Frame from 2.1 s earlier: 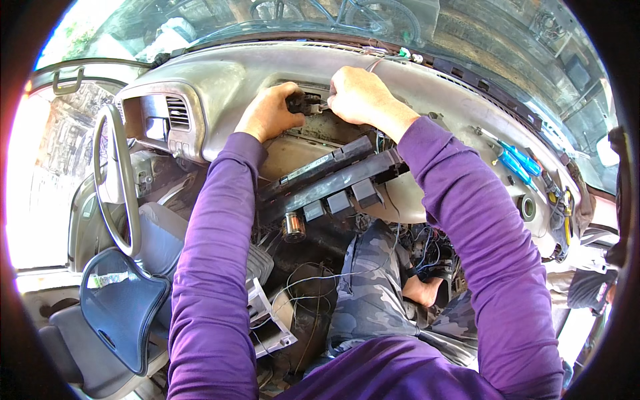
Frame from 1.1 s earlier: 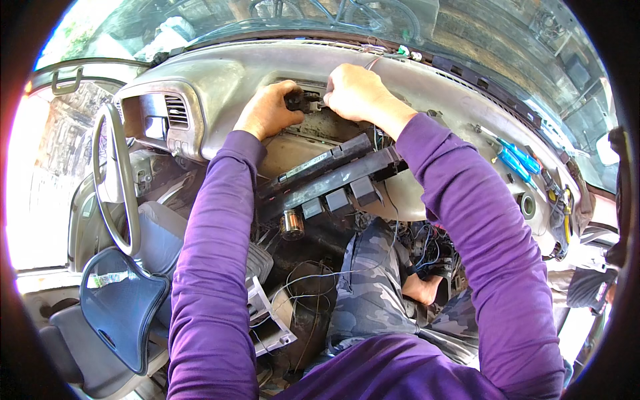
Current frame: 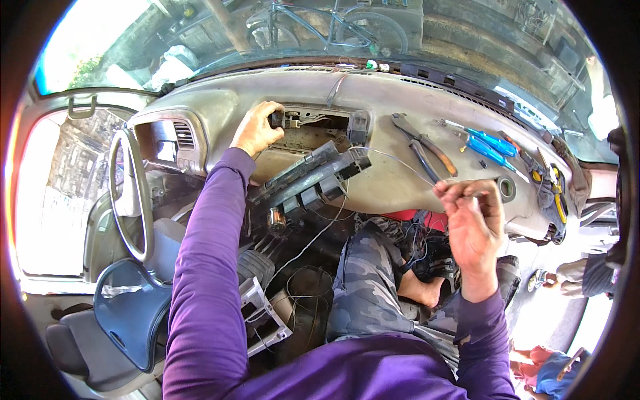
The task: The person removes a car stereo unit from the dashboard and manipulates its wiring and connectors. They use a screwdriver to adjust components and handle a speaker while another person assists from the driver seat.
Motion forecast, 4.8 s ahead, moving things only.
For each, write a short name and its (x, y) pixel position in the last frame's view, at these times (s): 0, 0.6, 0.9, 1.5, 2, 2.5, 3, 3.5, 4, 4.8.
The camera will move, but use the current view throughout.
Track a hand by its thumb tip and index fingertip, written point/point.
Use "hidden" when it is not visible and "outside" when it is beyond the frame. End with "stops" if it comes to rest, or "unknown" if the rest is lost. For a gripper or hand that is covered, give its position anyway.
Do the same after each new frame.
thin white wire: (328, 226) (318, 227) (330, 249) (322, 246) (315, 250) (333, 248) stops
small dark connector with metal tip: (283, 119) (281, 119) (280, 121) (249, 118) (250, 123) (273, 120) (287, 123) (276, 123) (273, 120) (274, 118)
left hand: (278, 129)/(281, 110) (268, 127)/(279, 108) (268, 130)/(284, 112) (225, 127)/(237, 102) (233, 132)/(244, 109) (267, 125)/(267, 108) (280, 137)/(292, 116) (274, 133)/(276, 119) (263, 125)/(262, 115) (267, 124)/(262, 114)
right hand: (469, 198)/(466, 191) (429, 164)/(436, 162) (433, 251)/(434, 247) (399, 269)/(397, 265) (401, 277)/(399, 270) (415, 280)/(417, 276) (412, 280)/(414, 276) (413, 279)/(414, 275) (413, 279)/(414, 275) (413, 274)/(413, 271)

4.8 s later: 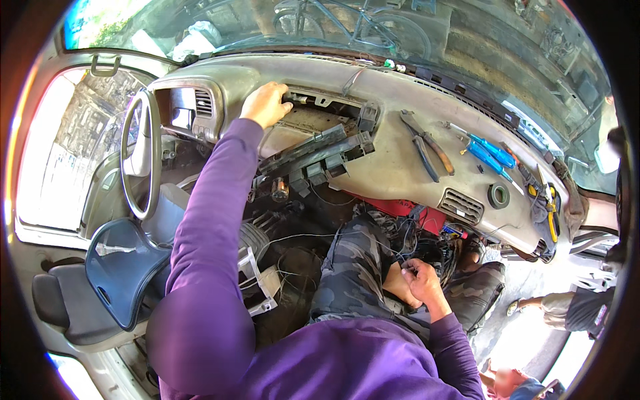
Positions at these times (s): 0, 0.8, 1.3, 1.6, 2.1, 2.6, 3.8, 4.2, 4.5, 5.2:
long black fuse and relay box: (315, 158) (324, 152) (333, 154) stops
small gray relay: (296, 188) hidden hidden hidden (327, 179) (422, 210) (469, 159) stops
thin white wire: (330, 236) (321, 251) (321, 251) (321, 251) (321, 251) (321, 251) (323, 261) (322, 261) (321, 262) (319, 257)
left hand: (289, 103)/(285, 94) (293, 185)/(289, 145) (299, 202)/(301, 158) (299, 195)/(306, 156) (299, 196)/(307, 156) (299, 199)/(298, 153) (308, 206)/(291, 160) (311, 204)/(293, 161) stops
right hand: (403, 270)/(404, 267) (298, 187)/(308, 191) (312, 173)/(311, 186) (321, 174)/(322, 185) (318, 175)/(319, 191) (413, 214)/(415, 209) (355, 209)/(356, 205) (336, 198)/(340, 188) (339, 198)/(347, 182) (336, 191)/(342, 192)

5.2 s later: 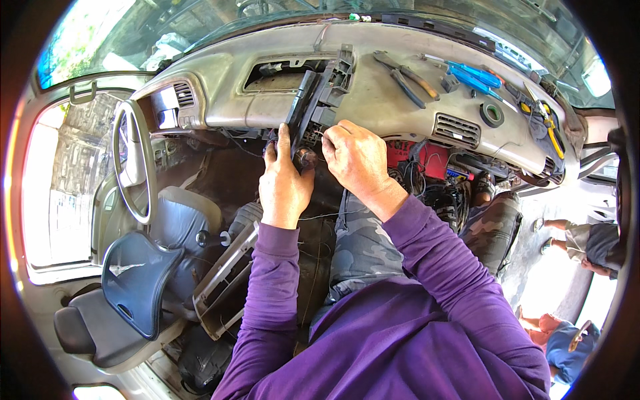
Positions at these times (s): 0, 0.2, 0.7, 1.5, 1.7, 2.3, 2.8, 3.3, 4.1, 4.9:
long black fuse and relay box: (316, 104) (317, 104) (316, 105) (316, 105) (316, 105) (317, 104) (316, 104) (311, 110) (307, 116) (313, 109)
thin white wire: (325, 215) (325, 215) (326, 215) (326, 214) (326, 214) (325, 216) (324, 216) (335, 207) stops
utility knife with dark handle: (513, 89) (513, 89) (513, 89) (513, 89) (513, 89) (513, 89) (513, 89) (513, 89) (510, 87) (344, 177)
left hand: (307, 160)/(279, 125) (308, 160)/(280, 125) (307, 159)/(279, 125) (307, 159)/(280, 125) (306, 160)/(280, 124) (306, 160)/(279, 126) (307, 163)/(280, 125) (301, 164)/(276, 127) (288, 191)/(257, 149) (301, 175)/(285, 130)
right hand: (325, 141)/(332, 141) (324, 141)/(330, 142) (322, 151)/(330, 151) (321, 153)/(329, 153) (320, 151)/(327, 152) (320, 149)/(326, 151) (324, 140)/(329, 139) (447, 135)/(456, 138) (513, 92)/(514, 91) (339, 177)/(339, 185)

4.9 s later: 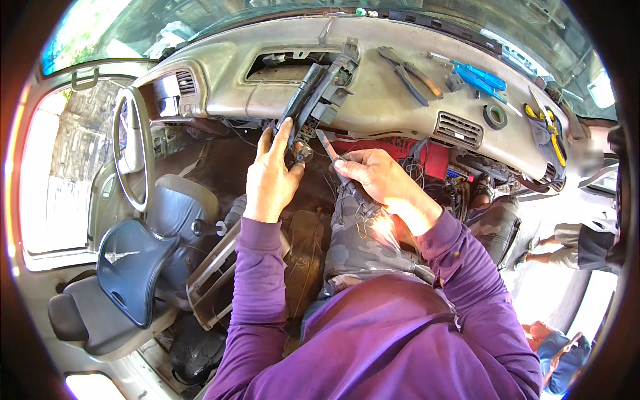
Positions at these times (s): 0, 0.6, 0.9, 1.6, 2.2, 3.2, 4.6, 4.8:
long black fuse and relay box: (315, 100) (312, 100) (309, 104) (309, 104) (308, 102) (305, 99) (297, 108) (297, 108)
utility knife with dark handle: (342, 170) (350, 169) (339, 174) (348, 193) (342, 172) (341, 175) (353, 199) (327, 198)
left hand: (300, 166)/(285, 120) (283, 165)/(274, 130) (328, 170)/(341, 170) (328, 171)/(336, 172) (280, 163)/(261, 120) (288, 152)/(268, 118) (280, 181)/(268, 173) (326, 204)/(335, 186)
right hand: (338, 169)/(337, 178) (341, 180)/(354, 173) (334, 191)/(348, 180) (350, 177)/(344, 187) (341, 151)/(324, 167) (339, 154)/(324, 164) (354, 220)/(369, 192) (330, 213)/(346, 178)

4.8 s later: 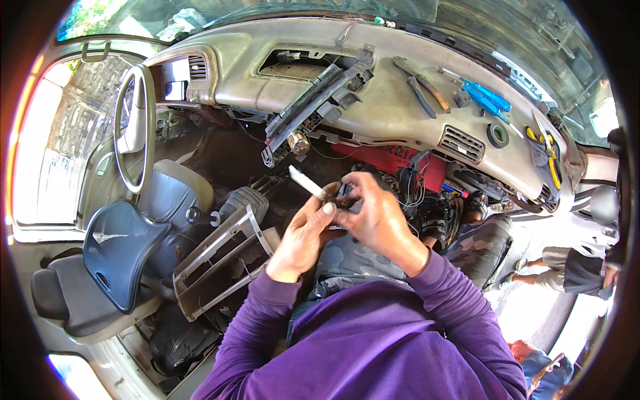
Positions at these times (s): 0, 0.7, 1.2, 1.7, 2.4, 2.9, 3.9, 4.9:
thin white wire: hidden (353, 234) (345, 238) (346, 238) (345, 232) (347, 232) (348, 232) (337, 230)
utility knife with dark handle: (330, 198) (287, 280) hidden hidden hidden hidden hidden hidden
left hand: (328, 204)/(338, 188) (295, 285)/(285, 287) (264, 132)/(257, 122) (283, 126)/(287, 124) (289, 132)/(281, 123) (288, 130)/(279, 121) (290, 132)/(283, 122) (261, 136)/(257, 127)
right hand: (330, 214)/(348, 181) (312, 140)/(314, 141) (316, 131)/(316, 130) (312, 137)/(315, 142) (313, 133)/(313, 140) (312, 134)/(313, 139) (317, 135)/(316, 142) (454, 100)/(468, 98)

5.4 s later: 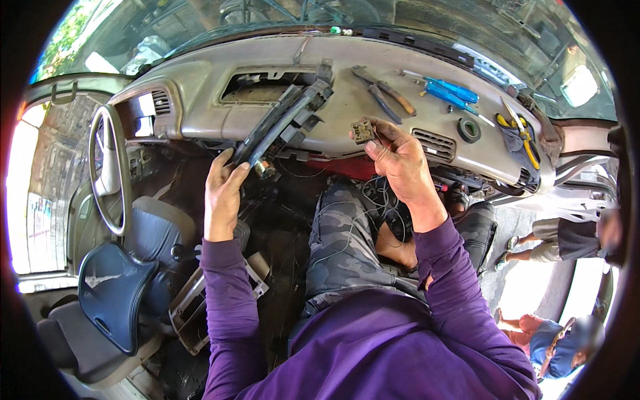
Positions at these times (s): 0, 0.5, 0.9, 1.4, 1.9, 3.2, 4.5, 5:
small gray relay: (363, 131) (305, 162) (284, 157) (284, 153) (291, 156) (309, 173) (397, 129) (492, 111)
left hand: (247, 164)/(233, 151) (251, 159)/(235, 144) (268, 161)/(243, 136) (285, 169)/(245, 138) (289, 174)/(246, 134) stops
right hand: (365, 144)/(361, 124) (310, 167)/(308, 164) (283, 158)/(290, 160) (285, 152)/(289, 156) (295, 161)/(296, 160) (317, 181)/(303, 169) (395, 138)/(407, 133) (487, 108)/(499, 114)

